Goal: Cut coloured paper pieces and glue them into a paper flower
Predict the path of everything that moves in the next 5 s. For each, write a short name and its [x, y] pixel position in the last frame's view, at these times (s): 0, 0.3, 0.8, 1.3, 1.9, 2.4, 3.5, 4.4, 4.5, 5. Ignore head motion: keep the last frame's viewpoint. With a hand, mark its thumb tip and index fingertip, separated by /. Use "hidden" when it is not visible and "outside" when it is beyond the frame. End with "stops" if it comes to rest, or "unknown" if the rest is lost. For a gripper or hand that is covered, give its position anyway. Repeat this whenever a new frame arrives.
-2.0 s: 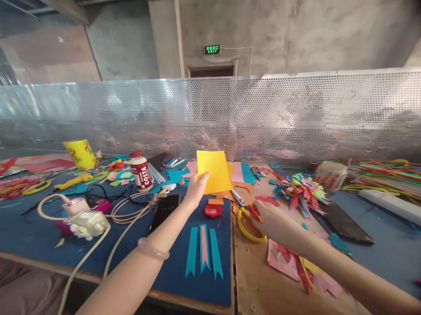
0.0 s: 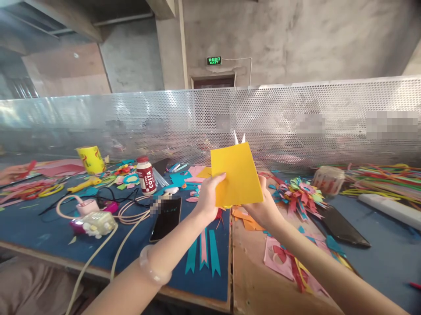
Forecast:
yellow paper sheet: [236, 176] [242, 174] [270, 192] [215, 152] [217, 146] [212, 151] [219, 153] stops
yellow-handled scissors: [241, 140] [245, 133] [256, 159] [267, 185] [250, 201] [247, 205] stops
left hand: [226, 173]/[230, 172] [231, 175]/[237, 174] [258, 192]/[262, 204] [212, 157]/[213, 162] [212, 152]/[209, 158] [205, 156]/[204, 161] [213, 161]/[209, 168] stops
right hand: [237, 196]/[241, 185] [245, 194]/[247, 184] unknown

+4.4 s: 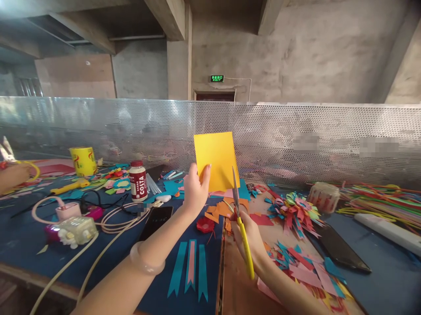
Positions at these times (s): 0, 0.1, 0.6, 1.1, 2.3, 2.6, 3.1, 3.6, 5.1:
yellow paper sheet: [216, 162] [216, 162] [216, 162] [216, 162] [216, 162] [215, 161] [224, 166] [224, 168] [226, 170]
left hand: [210, 169]/[205, 176] [210, 169]/[205, 176] [209, 169]/[204, 177] [210, 169]/[203, 178] [210, 168]/[206, 175] [209, 168]/[206, 173] [217, 173]/[213, 178] [217, 172]/[214, 178] [220, 175]/[215, 180]
right hand: [232, 222]/[233, 224] [233, 223]/[232, 224] [233, 224]/[233, 224] [233, 225]/[232, 224] [233, 218]/[240, 232] [227, 218]/[230, 226] [227, 218]/[231, 222] [234, 213]/[236, 222] [235, 209]/[237, 221]

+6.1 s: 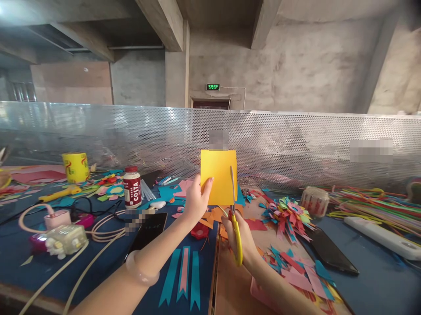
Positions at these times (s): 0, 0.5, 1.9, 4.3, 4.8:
yellow paper sheet: [219, 177] [219, 177] [222, 180] [204, 180] [215, 191]
left hand: [212, 181]/[207, 188] [213, 181]/[210, 187] [216, 182]/[214, 187] [197, 177]/[198, 179] [209, 186]/[209, 187]

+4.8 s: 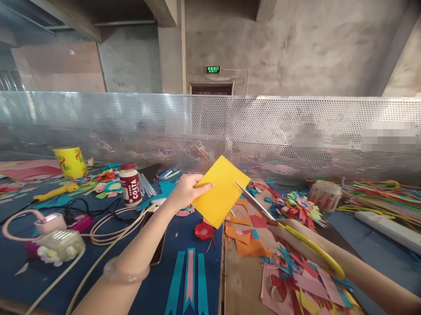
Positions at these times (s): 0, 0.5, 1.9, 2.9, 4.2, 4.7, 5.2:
yellow paper sheet: [220, 191] [224, 195] [222, 192] [185, 157] [197, 161] stops
yellow-handled scissors: hidden [281, 229] [279, 228] [228, 224] stops
left hand: [213, 186]/[213, 187] [219, 189]/[217, 192] [218, 190]/[218, 188] [183, 163]/[181, 168] [194, 168]/[190, 172] stops

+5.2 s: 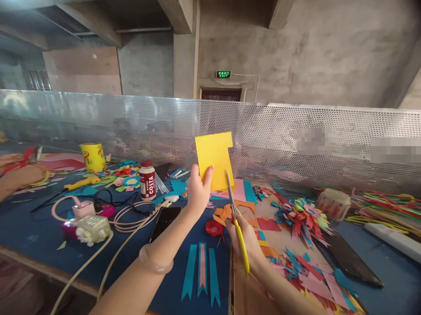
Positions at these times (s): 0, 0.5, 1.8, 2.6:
yellow paper sheet: [214, 161] [220, 164] [225, 168] [229, 172]
left hand: [213, 169]/[209, 173] [217, 172]/[214, 172] [224, 174]/[221, 172] [228, 177]/[225, 174]

